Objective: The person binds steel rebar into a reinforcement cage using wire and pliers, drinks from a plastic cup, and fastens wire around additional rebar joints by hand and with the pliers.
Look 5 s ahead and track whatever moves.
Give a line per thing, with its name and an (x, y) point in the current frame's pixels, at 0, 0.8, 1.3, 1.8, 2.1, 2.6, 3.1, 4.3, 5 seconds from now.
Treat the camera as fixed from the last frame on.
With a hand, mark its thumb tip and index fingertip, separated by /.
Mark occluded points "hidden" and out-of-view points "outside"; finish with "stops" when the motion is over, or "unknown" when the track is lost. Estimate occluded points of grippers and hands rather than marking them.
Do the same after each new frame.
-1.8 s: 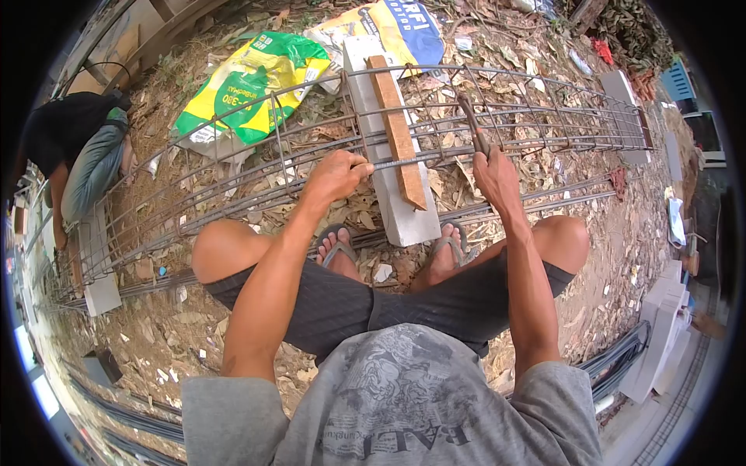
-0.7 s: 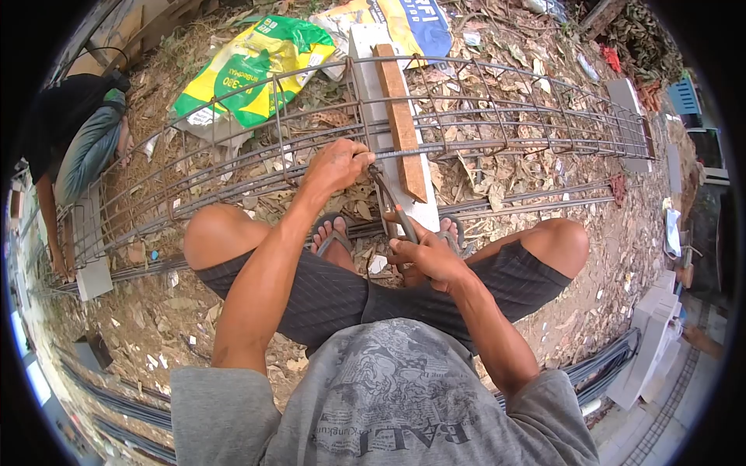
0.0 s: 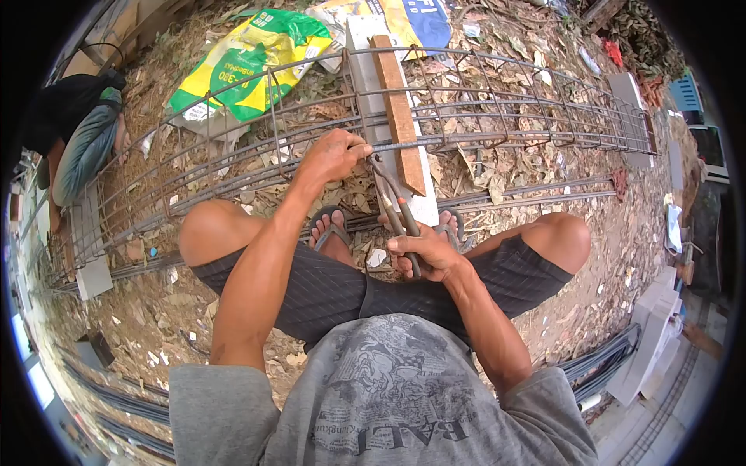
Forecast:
long steel pliers: (394, 206) (396, 203) (393, 208) (404, 208) (404, 219) (404, 202) (404, 201) (400, 200) (411, 228)
left hand: (371, 150)/(362, 149) (370, 151)/(362, 149) (363, 158)/(354, 163) (366, 144)/(346, 150) (379, 168)/(373, 175) (385, 166)/(391, 174) (392, 181)/(390, 175) (392, 188)/(391, 184) (394, 213)/(379, 224)
right hand: (388, 240)/(384, 222) (394, 237)/(391, 226) (389, 240)/(402, 240) (394, 252)/(394, 240) (390, 235)/(383, 245) (394, 232)/(421, 227) (405, 233)/(398, 229) (405, 234)/(424, 216) (435, 252)/(439, 221)

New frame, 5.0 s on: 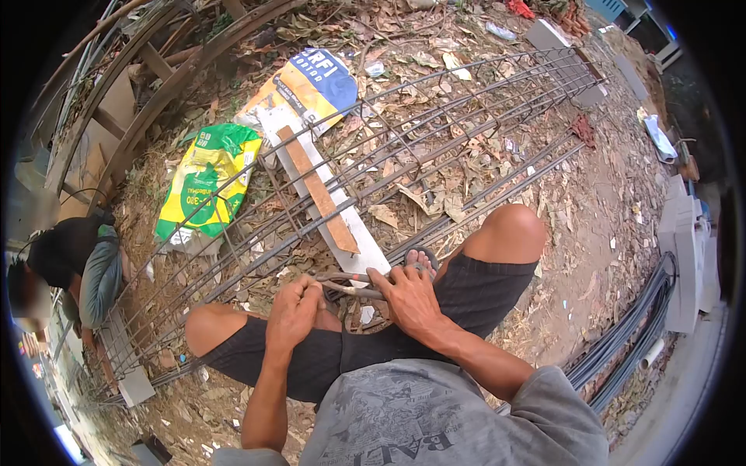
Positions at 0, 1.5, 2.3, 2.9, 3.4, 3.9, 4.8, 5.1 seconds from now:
long steel pliers: (352, 285) (526, 145) (495, 349) hidden hidden hidden hidden hidden
coil of dark binding wire: hidden (228, 393) hidden hidden hidden (122, 362) (157, 321) (148, 317)
small wooden stool: hidden hidden hidden hidden (380, 331) (415, 340) (447, 404) (539, 381)
left hand: (318, 283)/(315, 294) (248, 386)/(253, 389) (243, 364)/(250, 369) (288, 327)/(285, 336) (165, 396)/(158, 401) (80, 376)/(75, 375) (92, 329)/(88, 335) (79, 324)/(75, 349)
right hand: (384, 297)/(373, 270) (524, 123)/(519, 117) (487, 316)/(487, 326) (438, 300)/(446, 301) (412, 251)/(418, 257) (416, 255)/(419, 258) (457, 402)/(464, 421) (554, 383)/(559, 394)

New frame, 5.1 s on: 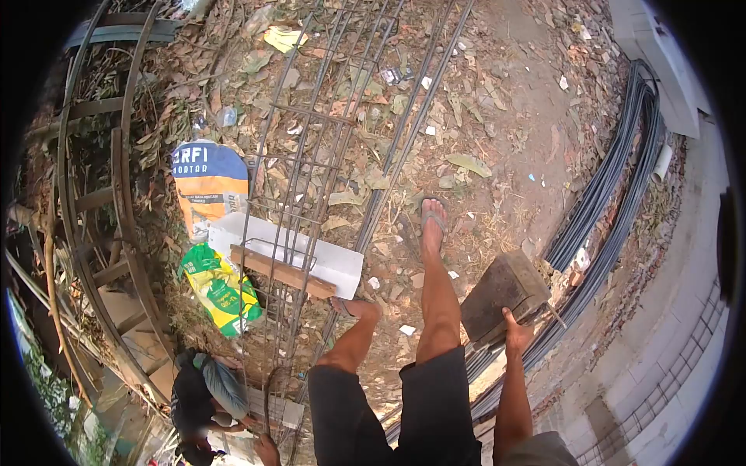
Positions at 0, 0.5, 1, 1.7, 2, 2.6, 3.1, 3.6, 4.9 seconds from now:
long steel pliers: hidden (543, 144) (542, 104) (578, 42) (540, 5) (536, 32) (541, 45) (585, 47) outside
coil of dark binding wire: (277, 398) (335, 426) (323, 391) (294, 280) (287, 290) (326, 374) (241, 134) (226, 42) hidden
small wooden stool: (504, 297) (509, 127) (510, 87) (543, 33) (507, 1) (504, 16) stops
left hand: (261, 433)/(268, 442) (316, 462)/outside (318, 415)/(317, 418) (341, 218)/(342, 231) (360, 190)/(359, 211) (234, 64)/(225, 110) outside/(190, 12) unknown
right hand: (506, 308)/(522, 306) (523, 135)/(531, 138) (526, 83)/(534, 97) (559, 25)/(564, 39) outside/(527, 3) (527, 24)/(529, 32) (534, 39)/(534, 46) (578, 43)/(577, 50) outside

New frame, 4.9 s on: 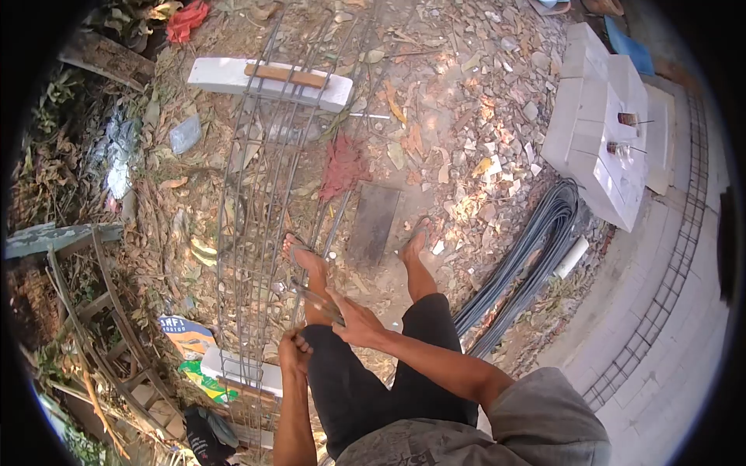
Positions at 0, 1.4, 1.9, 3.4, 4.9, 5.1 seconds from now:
long steel pliers: (318, 303) (368, 141) hidden (542, 350) (450, 428) (432, 430)
plastic drink cup with straw: (627, 119) (627, 119) (627, 119) hidden outside outside
left hand: (290, 326)/(302, 324) (317, 83)/(351, 118) (522, 26)/(528, 68) (525, 378)/(530, 362) (430, 440)/(442, 429) (413, 441)/(426, 431)
right hand: (338, 325)/(336, 290) (644, 215)/(646, 222) (654, 128)/(661, 144) unknown

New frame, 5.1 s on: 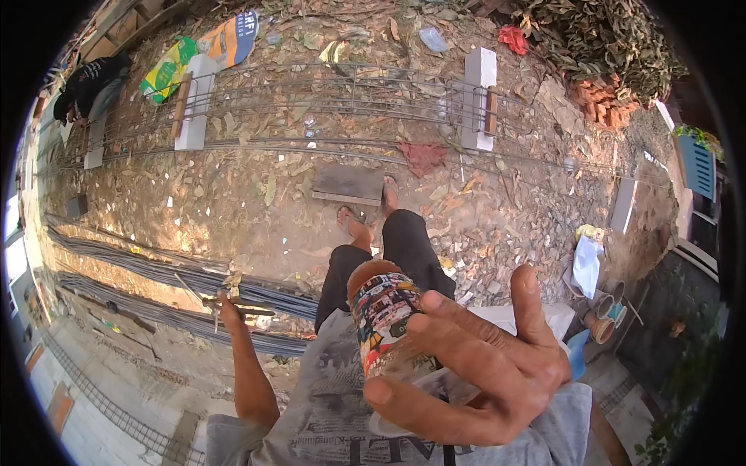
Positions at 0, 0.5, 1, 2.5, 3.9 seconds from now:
long steel pliers: (241, 305) (262, 313) (243, 272) (281, 38) (337, 79)
plastic drink cup with straw: (392, 326) (508, 220) (584, 105) outside (457, 64)
left hand: (218, 291)/(237, 299) (239, 293)/(257, 305) (237, 267)/(253, 288) (276, 14)/(278, 34) (322, 59)/(330, 54)
right hand: (390, 393)/(366, 390) (530, 276)/(555, 243) (611, 114)/(620, 76) outside (470, 47)/(489, 49)

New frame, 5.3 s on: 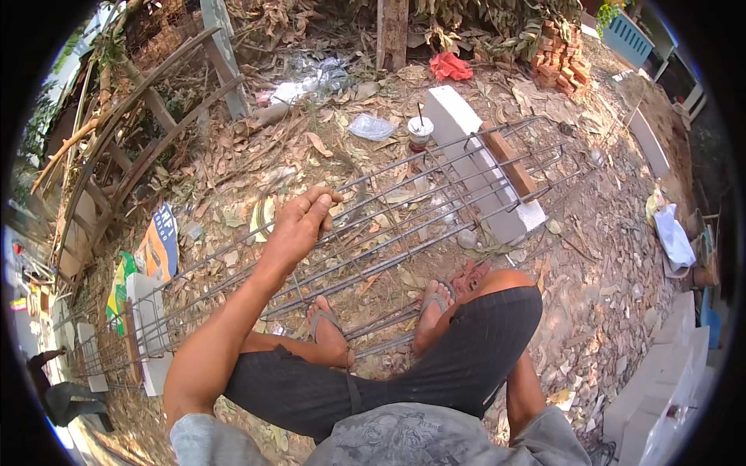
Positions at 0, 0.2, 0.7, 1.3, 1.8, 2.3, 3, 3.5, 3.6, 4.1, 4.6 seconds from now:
short piece of tie wire: hidden hidden (344, 194) (357, 188) (357, 190) (346, 191) (362, 196) (357, 200) (360, 205) (363, 220) (365, 132)
left hand: (330, 198)/(339, 203) (351, 208)/(360, 214) (330, 203)/(339, 216) (347, 199)/(350, 208) (346, 201)/(348, 205) (336, 210)/(334, 215) (337, 220)/(332, 221) (345, 223)/(345, 217) (353, 218)/(357, 218) (348, 234)/(353, 228) (337, 160)/(338, 144)
right hand: (492, 290)/(490, 299) (506, 200)/(499, 206) (357, 188)/(365, 201) (365, 194)/(373, 206) (372, 186)/(371, 185) (377, 186)/(363, 176) (377, 196)/(377, 196) (376, 195)/(376, 196) (370, 204)/(372, 204) (371, 219)/(375, 216) (403, 133)/(399, 129)

